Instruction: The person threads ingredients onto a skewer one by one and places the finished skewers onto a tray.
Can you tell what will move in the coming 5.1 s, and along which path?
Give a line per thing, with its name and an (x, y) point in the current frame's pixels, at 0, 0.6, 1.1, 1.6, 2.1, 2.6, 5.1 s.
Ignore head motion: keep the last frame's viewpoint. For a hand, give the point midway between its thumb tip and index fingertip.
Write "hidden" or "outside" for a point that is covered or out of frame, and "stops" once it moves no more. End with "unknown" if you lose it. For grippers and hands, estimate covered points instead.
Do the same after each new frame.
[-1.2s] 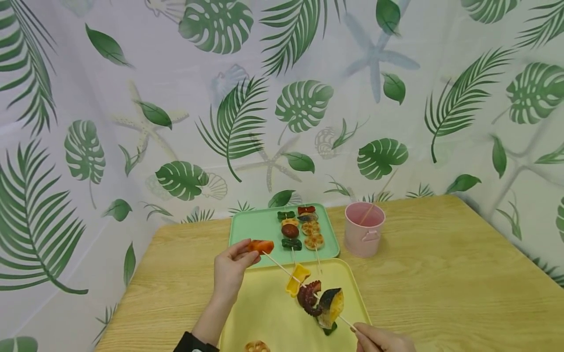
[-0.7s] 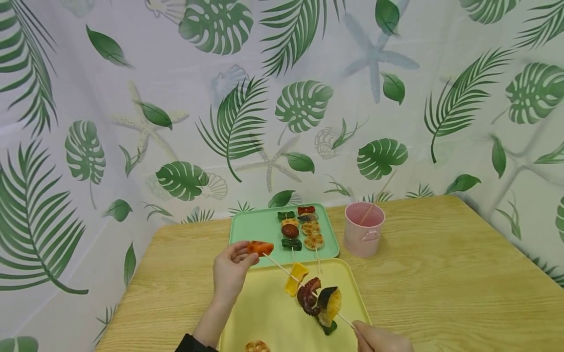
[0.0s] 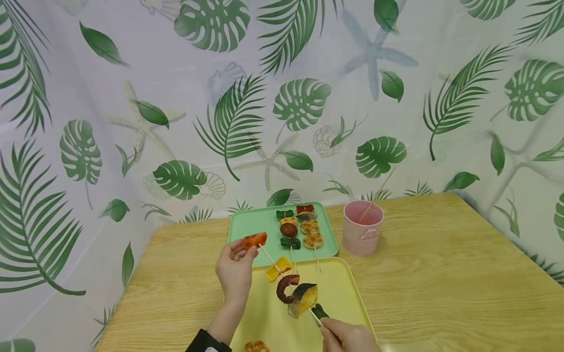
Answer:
red-orange pepper piece: (255, 241) (266, 243) (265, 242) (264, 245) (263, 215) (256, 216) (262, 220)
skewer with fish, octopus and yellow pepper: (291, 286) (289, 277) (289, 275) (283, 277) (275, 237) (264, 232) (265, 237)
left hand: (263, 237) (273, 241) (271, 241) (269, 241) (256, 244) (246, 296) (282, 335)
right hand: (323, 315) (317, 305) (317, 302) (309, 310) (293, 263) (278, 250) (377, 193)

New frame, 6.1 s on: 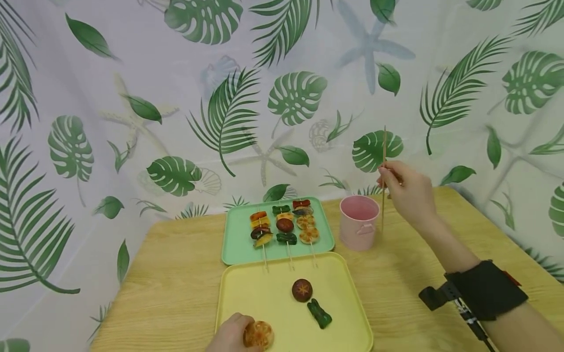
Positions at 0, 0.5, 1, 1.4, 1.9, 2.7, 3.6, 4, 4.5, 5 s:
wooden skewer stick: (384, 179) (345, 266) (317, 311) (298, 301) (298, 302) (288, 269) (296, 281) (288, 262) (288, 263) (289, 253)
lotus root slice: (258, 335) (245, 273) (259, 248) (262, 247) (266, 249) (272, 248) (261, 239) (276, 248) (283, 257) (294, 259)
left hand: (270, 322) (257, 268) (267, 244) (269, 244) (275, 247) (281, 245) (271, 236) (286, 247) (294, 252) (302, 254)
right hand: (380, 171) (338, 256) (310, 294) (300, 298) (300, 294) (295, 270) (316, 293) (309, 276) (307, 272) (309, 264)

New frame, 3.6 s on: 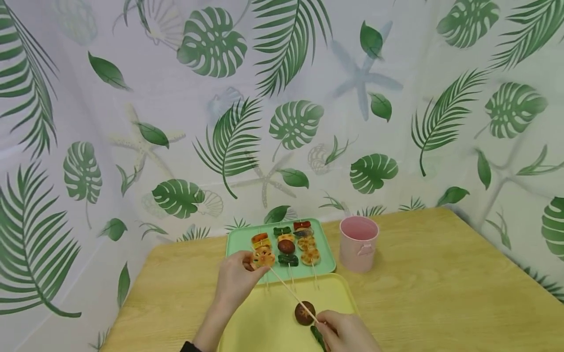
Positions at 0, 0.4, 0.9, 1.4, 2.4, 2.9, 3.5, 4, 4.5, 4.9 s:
wooden skewer stick: (299, 300) (290, 281) (290, 282) (291, 271) (342, 259) (337, 274) (312, 293) (304, 297) stops
lotus root slice: (263, 258) (278, 267) (285, 276) (295, 278) (355, 274) (350, 290) (336, 310) (326, 317) stops
brown shiitake mushroom: (305, 313) (305, 313) (305, 313) (305, 313) (306, 312) (306, 314) (258, 256) (250, 251) (249, 254) (250, 257)
left hand: (273, 254) (288, 265) (296, 270) (304, 272) (315, 302) (314, 304) (267, 250) (263, 249) stops
right hand: (318, 312) (311, 294) (309, 290) (311, 282) (362, 281) (360, 297) (351, 312) (340, 320) (342, 320) (338, 317)

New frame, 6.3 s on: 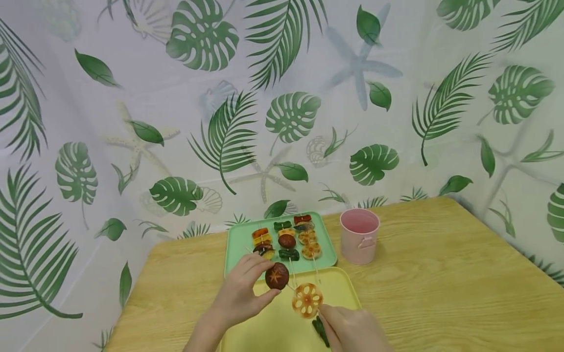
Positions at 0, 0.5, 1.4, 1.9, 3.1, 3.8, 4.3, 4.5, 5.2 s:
wooden skewer stick: (293, 289) (296, 280) (355, 271) hidden (319, 293) (319, 292) (316, 293) stops
lotus root slice: (307, 300) (312, 290) (372, 285) hidden (341, 308) (341, 308) (338, 308) (336, 309) (332, 309)
brown shiitake mushroom: (277, 276) (283, 272) (344, 262) hidden (308, 285) (308, 285) (305, 285) (303, 285) (300, 287)
green pepper piece: (321, 330) (321, 330) (321, 320) (263, 249) (261, 248) stops
left hand: (285, 270) (294, 266) (321, 307) (273, 249) (271, 248) (271, 248) (271, 249) (271, 251) (268, 253)
right hand: (324, 304) (332, 292) (383, 287) unknown

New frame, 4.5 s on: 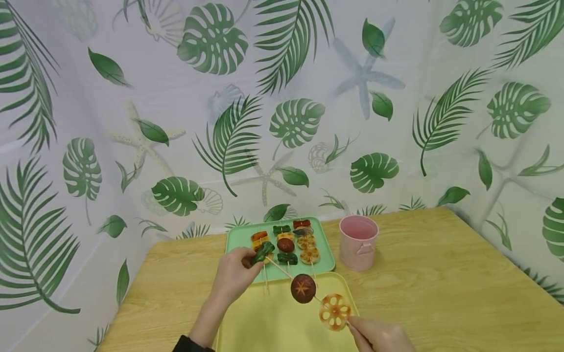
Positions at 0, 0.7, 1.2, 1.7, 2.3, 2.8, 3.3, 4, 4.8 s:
wooden skewer stick: (314, 296) (311, 297) (305, 297) (301, 292) (301, 288) (303, 285) (308, 291) (313, 291) (309, 287)
lotus root slice: (335, 312) (331, 312) (324, 314) (320, 309) (323, 305) (324, 297) (327, 303) (331, 302) (328, 298)
brown shiitake mushroom: (303, 287) (300, 289) (295, 287) (291, 282) (292, 280) (291, 278) (297, 284) (304, 284) (298, 283)
green pepper piece: (263, 252) (260, 253) (258, 251) (253, 246) (251, 243) (250, 246) (254, 248) (261, 247) (259, 251)
left hand: (271, 253) (268, 255) (266, 253) (262, 249) (261, 246) (260, 248) (263, 250) (270, 250) (269, 254)
right hand: (350, 313) (348, 314) (340, 315) (335, 312) (337, 305) (344, 302) (341, 304) (344, 303) (341, 299)

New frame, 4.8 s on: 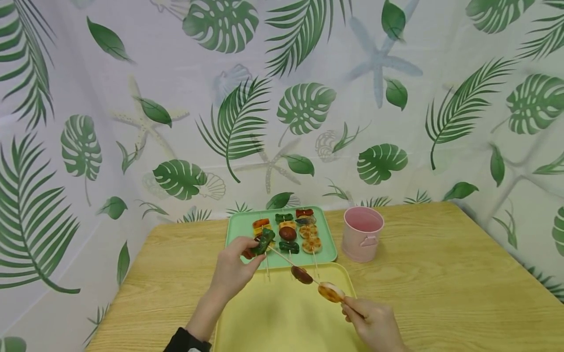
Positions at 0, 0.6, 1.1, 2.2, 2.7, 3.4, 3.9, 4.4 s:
wooden skewer stick: (312, 280) (309, 279) (309, 281) (301, 289) (300, 279) (285, 280) (257, 262) (245, 242)
lotus root slice: (331, 291) (329, 291) (328, 294) (316, 307) (317, 293) (300, 295) (267, 276) (247, 251)
brown shiitake mushroom: (301, 275) (298, 273) (298, 274) (292, 278) (290, 271) (278, 272) (251, 254) (243, 235)
green pepper piece: (263, 242) (261, 244) (261, 243) (262, 241) (260, 242) (254, 240) (238, 227) (243, 217)
left hand: (272, 245) (270, 248) (271, 248) (272, 247) (271, 247) (262, 241) (239, 239) (217, 263)
right hand: (344, 292) (342, 293) (342, 298) (332, 313) (331, 296) (316, 302) (280, 281) (254, 256)

